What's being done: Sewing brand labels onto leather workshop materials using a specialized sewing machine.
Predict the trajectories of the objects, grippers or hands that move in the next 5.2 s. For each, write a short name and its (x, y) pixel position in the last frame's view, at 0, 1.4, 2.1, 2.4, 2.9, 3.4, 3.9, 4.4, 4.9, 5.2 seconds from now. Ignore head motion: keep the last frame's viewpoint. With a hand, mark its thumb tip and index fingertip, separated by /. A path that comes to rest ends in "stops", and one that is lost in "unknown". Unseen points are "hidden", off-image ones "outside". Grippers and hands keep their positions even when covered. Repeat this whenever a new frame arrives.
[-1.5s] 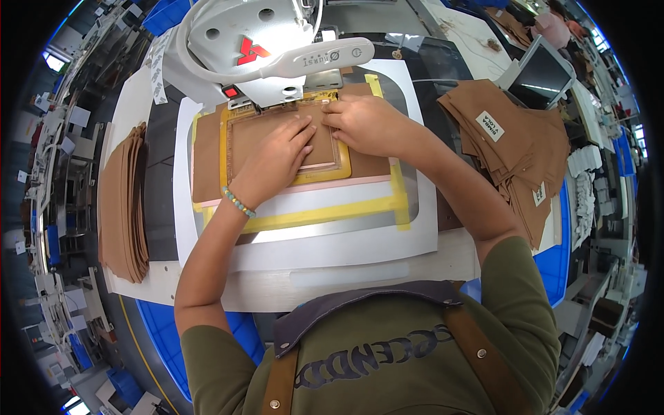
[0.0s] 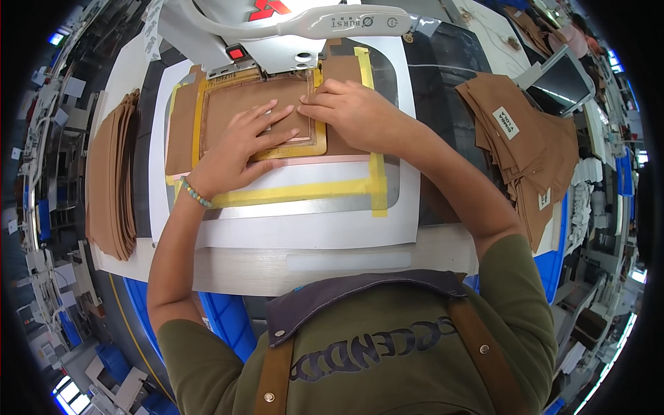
brown panel with sewn label pocket: (257, 112) (278, 80) (264, 86) (282, 77) (339, 66) (351, 62) (134, 217) (198, 319) (197, 303) (188, 310)
translucent plastic strips: (350, 260) (350, 260) (337, 268) (336, 274) (349, 150) (359, 142) (350, 118) (341, 116) (351, 126) (367, 140)
left hand: (278, 164)/(296, 134) (272, 97)/(279, 82) (187, 94)/(186, 77) (201, 92)/(203, 79) (247, 79)/(234, 68) (261, 73)/(261, 66) (109, 242)/(101, 230) (198, 349)/(191, 342) (216, 303)/(202, 320) (196, 303)/(182, 313)
right hand: (330, 120)/(302, 107) (388, 107)/(375, 92) (342, 273)/(328, 256) (349, 272)/(347, 266) (358, 144)/(344, 123) (366, 119)/(365, 113) (380, 110)/(381, 111) (378, 109)/(373, 102) (393, 94)/(390, 93) (387, 96)/(387, 97)

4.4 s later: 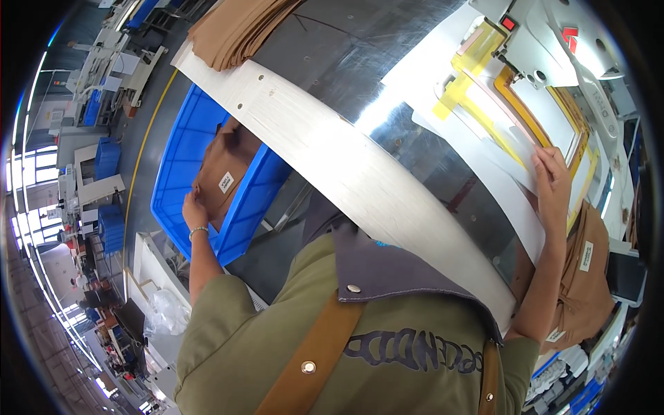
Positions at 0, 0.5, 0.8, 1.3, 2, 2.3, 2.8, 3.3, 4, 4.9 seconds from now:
brown panel with sewn label pocket: (223, 174) (231, 162) (216, 162) hidden hidden hidden hidden hidden (210, 143) (210, 143)
translucent plastic strips: (503, 135) (505, 149) (507, 169) stops
single translucent strip: hidden hidden (534, 148) (515, 107) (515, 107) (527, 124) (526, 124) (525, 121) (531, 124) (539, 124)
left hand: (196, 199)/(195, 188) (246, 175)/(219, 178) (229, 161)/(208, 159) (375, 54)/(388, 37) (479, 123)/(491, 87) (476, 112)/(485, 82) (477, 113)/(486, 84) (481, 112)/(489, 83) (394, 4)/outside outside
right hand: (535, 158)/(534, 150) (552, 161)/(550, 158) (551, 158)/(548, 159) (538, 120)/(534, 118) (529, 104)/(529, 103) (561, 145)/(563, 144) (556, 159)/(558, 157) (562, 153)/(560, 158) (567, 135)/(554, 126) (578, 158)/(568, 153)

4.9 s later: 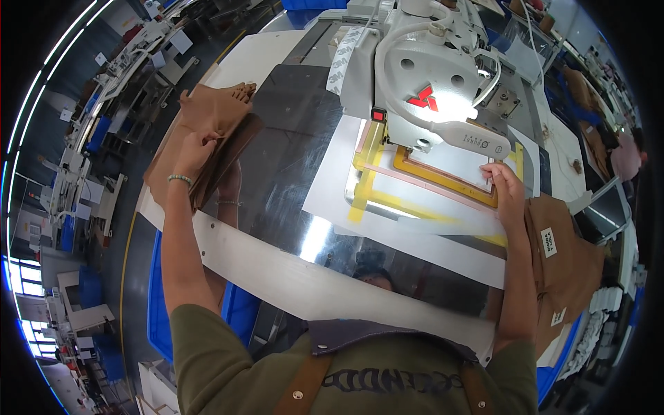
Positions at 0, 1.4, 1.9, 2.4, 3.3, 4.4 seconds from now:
brown leather panel: (202, 130) (296, 162) (294, 153) (302, 162) (455, 162) (441, 157)
left hand: (204, 133)/(206, 129) (270, 209)/(283, 187) (245, 212)/(253, 196) (219, 219)/(221, 211) (355, 169)/(372, 158) (360, 186)/(364, 158)
right hand: (495, 170)/(485, 171) (374, 202)/(362, 183) (335, 173)/(355, 141) (371, 191)/(370, 191) (506, 223)/(508, 213) (493, 235)/(504, 210)

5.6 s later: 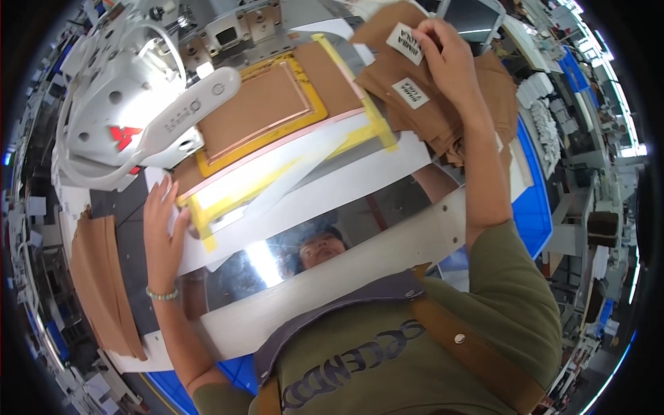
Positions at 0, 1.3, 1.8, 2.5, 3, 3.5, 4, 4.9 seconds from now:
brown leather panel: (265, 109) (267, 108) (265, 102) (264, 100) (261, 126) (266, 147) (273, 153) (269, 152)
brown pocket piece with brand label: (405, 44) (259, 108) (259, 103) (255, 103) (252, 128) (262, 149) (269, 156) (269, 156)
left hand: (183, 212)/(176, 184) (164, 155)/(161, 144) (187, 151)/(186, 136) (182, 142)/(187, 128) (161, 161)/(160, 151) (179, 202)/(181, 193) (218, 203)/(227, 180) (240, 189)/(243, 160)
right hand: (414, 36)/(415, 35) (233, 147)/(215, 156) (233, 147)/(218, 153) (231, 144)/(218, 152) (226, 136)/(211, 138) (233, 152)/(217, 156) (328, 126)/(320, 121) (327, 132)/(309, 119)

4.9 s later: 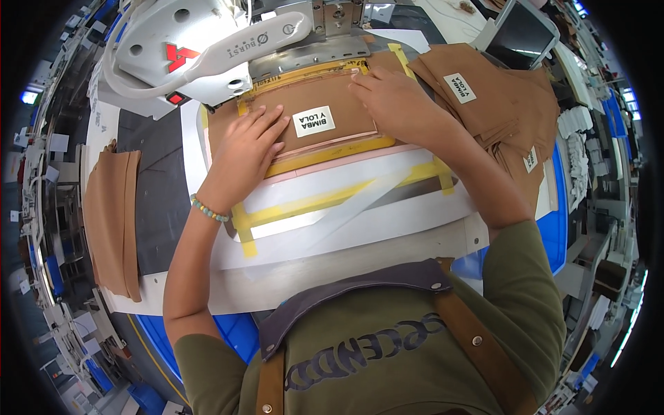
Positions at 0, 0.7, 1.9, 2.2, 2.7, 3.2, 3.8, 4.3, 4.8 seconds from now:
brown leather panel: (311, 116) (301, 120) (244, 139) (234, 142) (231, 141) (235, 141) (232, 128) (230, 113) (231, 107)
brown pocket piece with brand label: (312, 118) (292, 124) (207, 156) (190, 165) (199, 154) (200, 145) (195, 135) (198, 117) (208, 110)
left hand: (276, 145)/(285, 117) (285, 141)/(291, 115) (271, 137)/(273, 114) (260, 133)/(263, 114) (237, 185)/(244, 160) (252, 188)/(261, 156) (249, 179)/(260, 142) (250, 154)/(251, 117) (245, 131)/(244, 108)
right hand: (373, 108)/(357, 92) (362, 101)/(347, 91) (309, 117)/(292, 110) (339, 102)/(323, 96) (340, 93)/(330, 88) (337, 98)/(329, 92) (340, 96)/(330, 91) stops

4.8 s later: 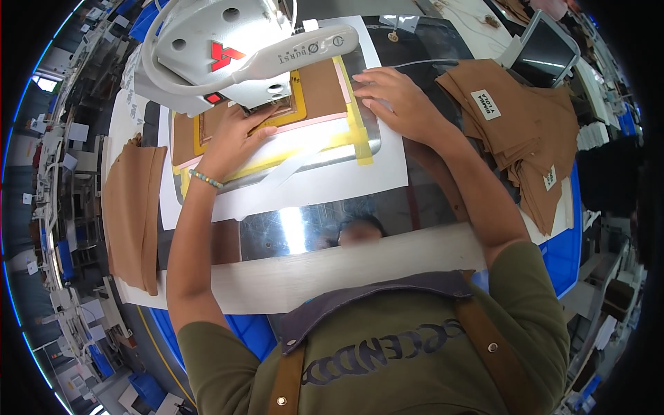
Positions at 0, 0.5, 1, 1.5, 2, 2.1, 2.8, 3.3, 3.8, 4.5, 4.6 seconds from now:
brown leather panel: (259, 109) (257, 104) (278, 96) (333, 85) (276, 105) (243, 122) (221, 334) (219, 335) hidden hidden hidden
brown pocket piece with brand label: (247, 112) (235, 127) (235, 127) (235, 127) (259, 113) (233, 132) (225, 329) (229, 331) hidden hidden hidden
translucent plastic strips: (290, 166) (266, 195) (279, 194) (321, 154) (302, 204) (311, 192) (359, 142) stops
single translucent strip: hidden hidden hidden hidden hidden hidden (360, 91) (346, 51) (323, 95) (336, 88) (341, 97)
left hand: (274, 134)/(273, 111) (179, 139)/(174, 124) (198, 130)/(195, 117) (245, 106)/(239, 98) (187, 125)/(182, 113) (161, 162)/(155, 141) (228, 362)/(219, 354) (167, 330)/(158, 333) (283, 170)/(277, 138) (296, 150)/(280, 119) (298, 150)/(280, 120)
right hand: (370, 103)/(360, 95) (289, 191)/(278, 187) (302, 182)/(300, 174) (332, 151)/(328, 137) (306, 211)/(308, 197) (306, 199)/(312, 191) (395, 95)/(385, 89) (367, 44)/(361, 47) (341, 90)/(335, 92) (368, 65)/(365, 64) (379, 73)/(379, 74)

